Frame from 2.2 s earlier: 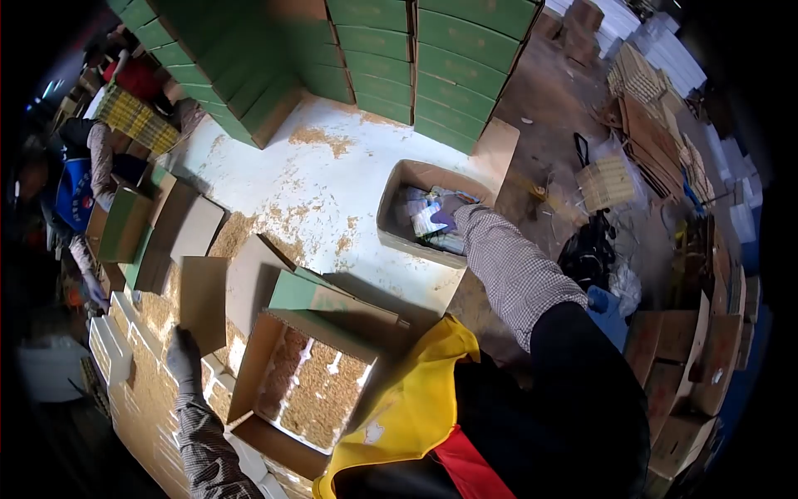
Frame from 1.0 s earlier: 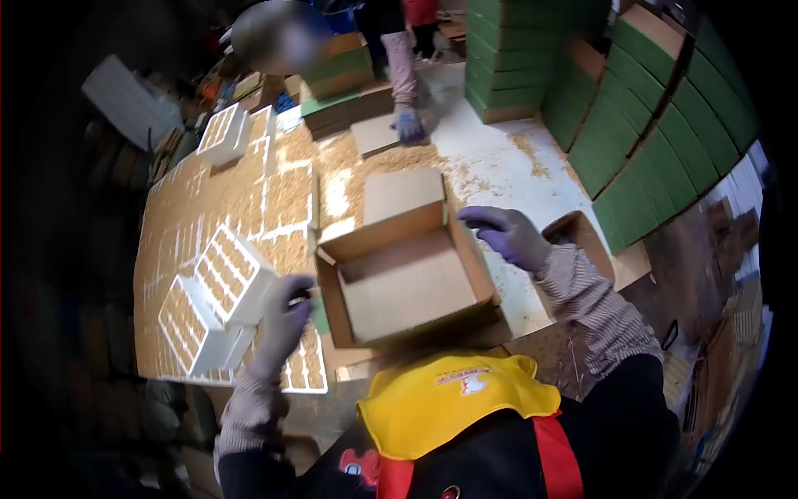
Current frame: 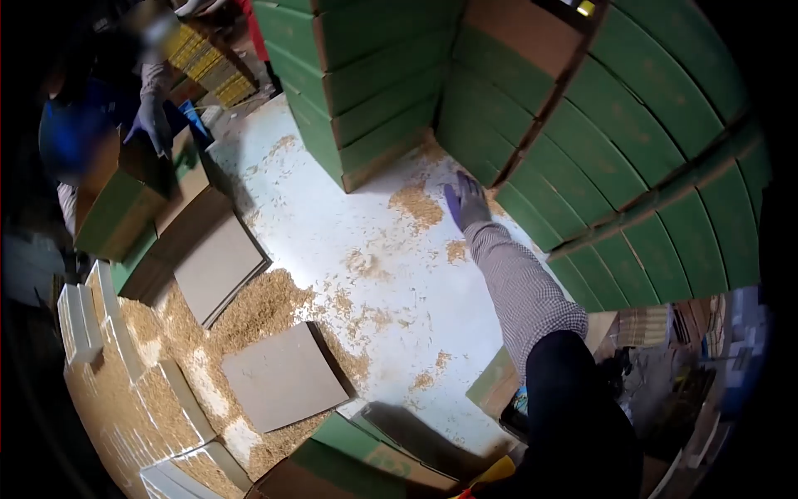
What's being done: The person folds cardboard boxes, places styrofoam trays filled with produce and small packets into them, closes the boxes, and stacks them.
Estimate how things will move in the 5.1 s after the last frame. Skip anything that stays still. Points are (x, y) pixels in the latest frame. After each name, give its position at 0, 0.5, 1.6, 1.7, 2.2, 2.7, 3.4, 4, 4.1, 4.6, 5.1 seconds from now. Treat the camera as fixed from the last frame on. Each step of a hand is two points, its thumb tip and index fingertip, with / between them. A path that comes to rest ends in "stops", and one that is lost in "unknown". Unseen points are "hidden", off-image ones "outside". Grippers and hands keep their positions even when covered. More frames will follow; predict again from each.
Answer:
green cardboard box: (327, 479) (299, 492) (423, 282) stops
green cardboard box: (380, 452) hidden (338, 490) outside outside outside (342, 485) outside outside outside outside
filled white foam tray: (175, 484) (175, 484) (175, 484) (175, 484) (175, 484) (175, 484) (175, 484) outside outside outside outside
left hand: (276, 483)/(296, 470) outside/(282, 490) outside outside unknown
right hand: (440, 197)/(450, 180) (379, 272)/(389, 244) outside outside outside outside (385, 493)/(367, 456) outside/(320, 493) outside/(313, 486) outside outside

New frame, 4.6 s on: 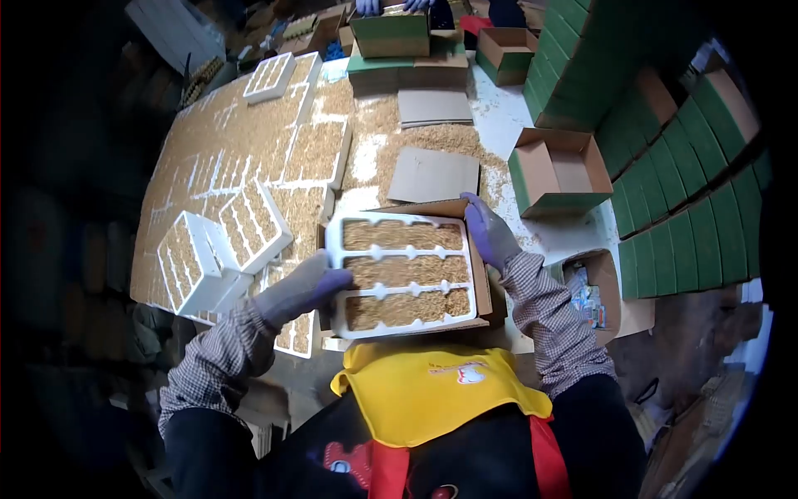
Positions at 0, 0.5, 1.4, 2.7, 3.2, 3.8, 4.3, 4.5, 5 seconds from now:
green cardboard box: (405, 272) (412, 267) (412, 267) (427, 267) (561, 152) (573, 160) stops
green cardboard box: (375, 285) (375, 285) (375, 285) (375, 285) (375, 285) (375, 285) (408, 271) (405, 275) (408, 261)
cardboard divider sheet: (434, 176) (434, 176) (306, 147) (446, 269) (569, 155) (577, 164) stops
left hand: (354, 280)/(355, 285) (413, 187)/(420, 154) (276, 180)/(281, 171) (372, 274)/(377, 276) (519, 151)/(515, 154) (460, 203)/(457, 181) (338, 354)/(351, 305) (311, 301)/(338, 262) (384, 328)/(372, 296)
right hand: (472, 207)/(470, 195) (484, 212)/(490, 195) (591, 278)/(590, 273) (475, 286)/(486, 264) (600, 208)/(600, 200) (595, 233)/(602, 229) (513, 307)/(504, 277) (504, 267)/(468, 255) (436, 294)/(418, 280)

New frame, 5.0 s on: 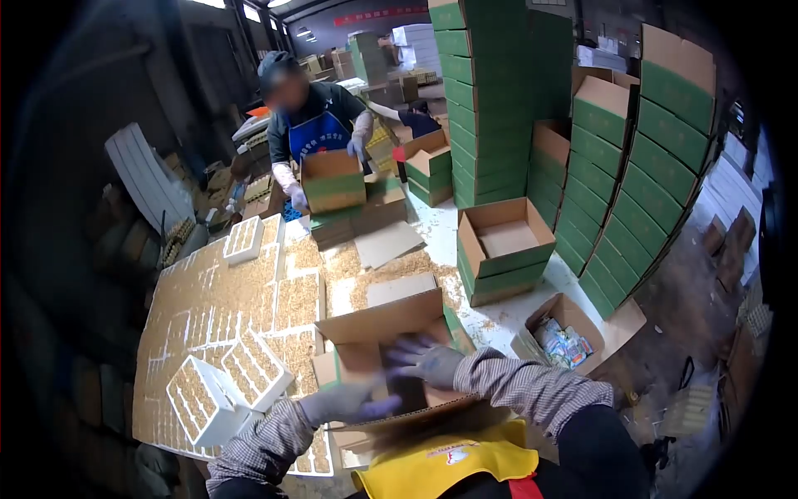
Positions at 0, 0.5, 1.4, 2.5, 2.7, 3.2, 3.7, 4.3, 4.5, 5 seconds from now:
green cardboard box: (397, 368) (397, 390) (403, 365) (394, 373) (397, 373) (397, 373) (397, 373) (397, 373) (395, 373) (414, 232)
filled white foam tray: (199, 399) (199, 399) (206, 400) (404, 366) (407, 371) (407, 371) (407, 371) hidden hidden hidden
cardboard divider sheet: (400, 289) (400, 289) (400, 289) (400, 289) (400, 289) (382, 301) (263, 319) (396, 376) (414, 371) (411, 227)
small colorful packet: hidden hidden hidden hidden hidden (555, 334) (484, 309) hidden hidden hidden
left hand: (385, 404)/(370, 388) (353, 407)/(359, 384) (209, 424)/(222, 417) (370, 335)/(357, 335) (392, 291)/(389, 266) (353, 305)/(354, 302) (282, 347)/(279, 340) (345, 398)/(347, 377) (352, 393)/(346, 391) (387, 255)/(400, 259)
right hand: (419, 372)/(402, 366) (462, 428)/(449, 379) (438, 333)/(438, 311) (432, 326)/(433, 310) (480, 316)/(480, 306) (553, 336)/(558, 331) (494, 312)/(491, 303) (433, 355)/(415, 340) (442, 365)/(448, 343) (568, 235)/(558, 215)

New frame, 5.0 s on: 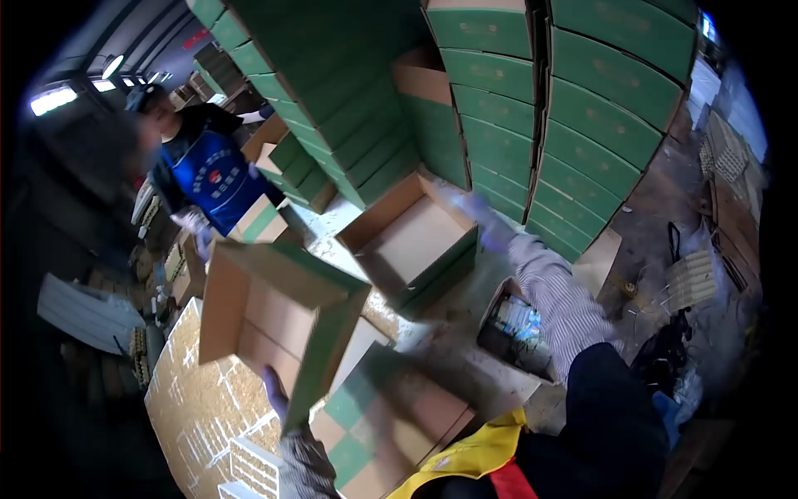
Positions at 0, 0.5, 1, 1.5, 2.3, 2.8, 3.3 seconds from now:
green cardboard box: (284, 324) (397, 228) (397, 220) stops
green cardboard box: (387, 424) (387, 424) (354, 461) outside outside outside (361, 445)
cardboard divider sheet: (274, 327) (412, 224) (396, 230) stops
left hand: (271, 368)/(292, 352) (349, 283)/(355, 279) outside/(357, 490) (265, 498)/(244, 474) outside outside/(324, 491) outside/(284, 496)
right hand: (489, 225)/(464, 201) (470, 235)/(467, 224) (463, 427)/(440, 412) (369, 474)/(380, 482) (386, 454)/(379, 441) (440, 496)/(393, 467) (387, 400)/(366, 366)

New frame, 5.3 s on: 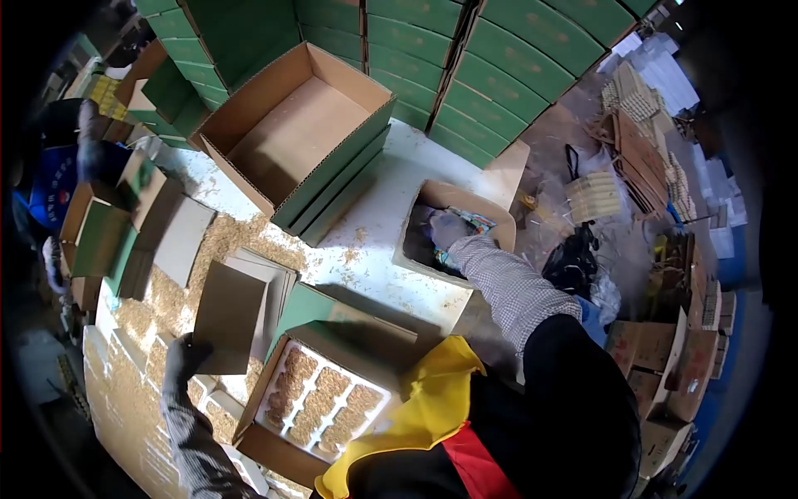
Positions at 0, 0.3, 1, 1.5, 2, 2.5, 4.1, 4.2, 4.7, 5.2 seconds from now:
green cardboard box: (318, 402) (318, 402) (318, 402) (313, 390) (216, 134) (272, 105) stops
green cardboard box: (347, 318) (347, 318) (347, 318) (347, 318) (347, 318) (347, 318) (387, 466) (363, 456) (331, 403) (330, 375)
cardboard divider sheet: (227, 318) (151, 400) (312, 416) (324, 379) (212, 124) (279, 91) stops
left hand: (210, 346)/(205, 338) (187, 437)/(176, 424) outside/(273, 479) (288, 430)/(291, 415) (166, 202)/(184, 187) (283, 401)/(269, 371) outside/(306, 483) (293, 489)/(280, 460) outside outside/(273, 498)
right hand: (431, 227)/(435, 221) (430, 239)/(424, 235) (353, 403)/(317, 385) (360, 389)/(345, 334) (377, 136)/(358, 100) (387, 248)/(369, 208) (433, 437)/(401, 439) (375, 414)/(340, 370) (339, 337)/(333, 328) (357, 329)/(344, 321)

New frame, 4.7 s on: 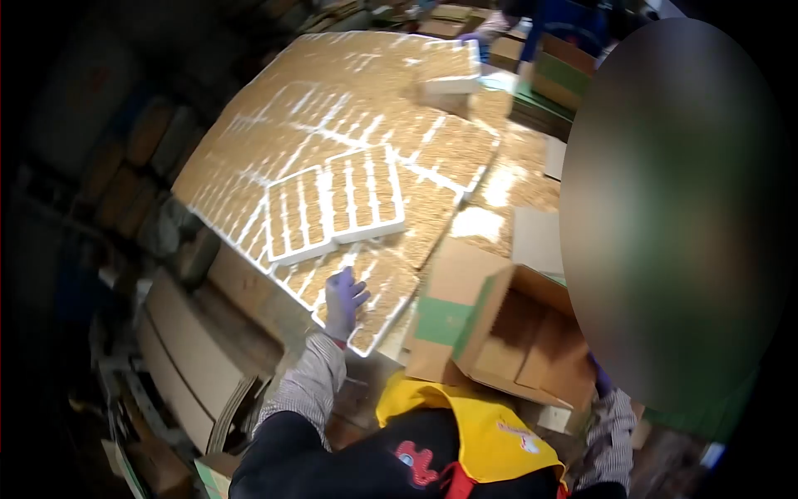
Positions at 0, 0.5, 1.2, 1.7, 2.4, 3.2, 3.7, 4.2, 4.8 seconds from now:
green cardboard box: (530, 339) (534, 331) (524, 326) (523, 326) (527, 326) (527, 326) (527, 326) (527, 326) (714, 182)
filled white foam tray: (301, 215) (300, 213) (471, 289) (534, 334) (526, 332) (526, 332) (526, 332) hidden hidden
cardboard divider sheet: (537, 237) (537, 237) (537, 237) (537, 237) (554, 238) (545, 203) (600, 288) (529, 332) (735, 180)
small colorful packet: hidden hidden hidden hidden hidden (620, 405) (580, 384) hidden hidden
left hand: (348, 270)/(353, 272) (302, 241)/(312, 243) (369, 271)/(363, 287) (495, 329)/(477, 306) (543, 229)/(545, 210) (495, 216)/(496, 203) (531, 317)/(557, 309) (476, 302)/(474, 285) (692, 180)/(693, 189)
right hand: (607, 343)/(597, 335) (586, 351)/(584, 339) (604, 316)/(609, 297) (605, 333)/(611, 312) (619, 390)/(621, 394) (617, 396)/(616, 396) (630, 365)/(645, 338) (588, 357)/(599, 330) (713, 324)/(725, 312)

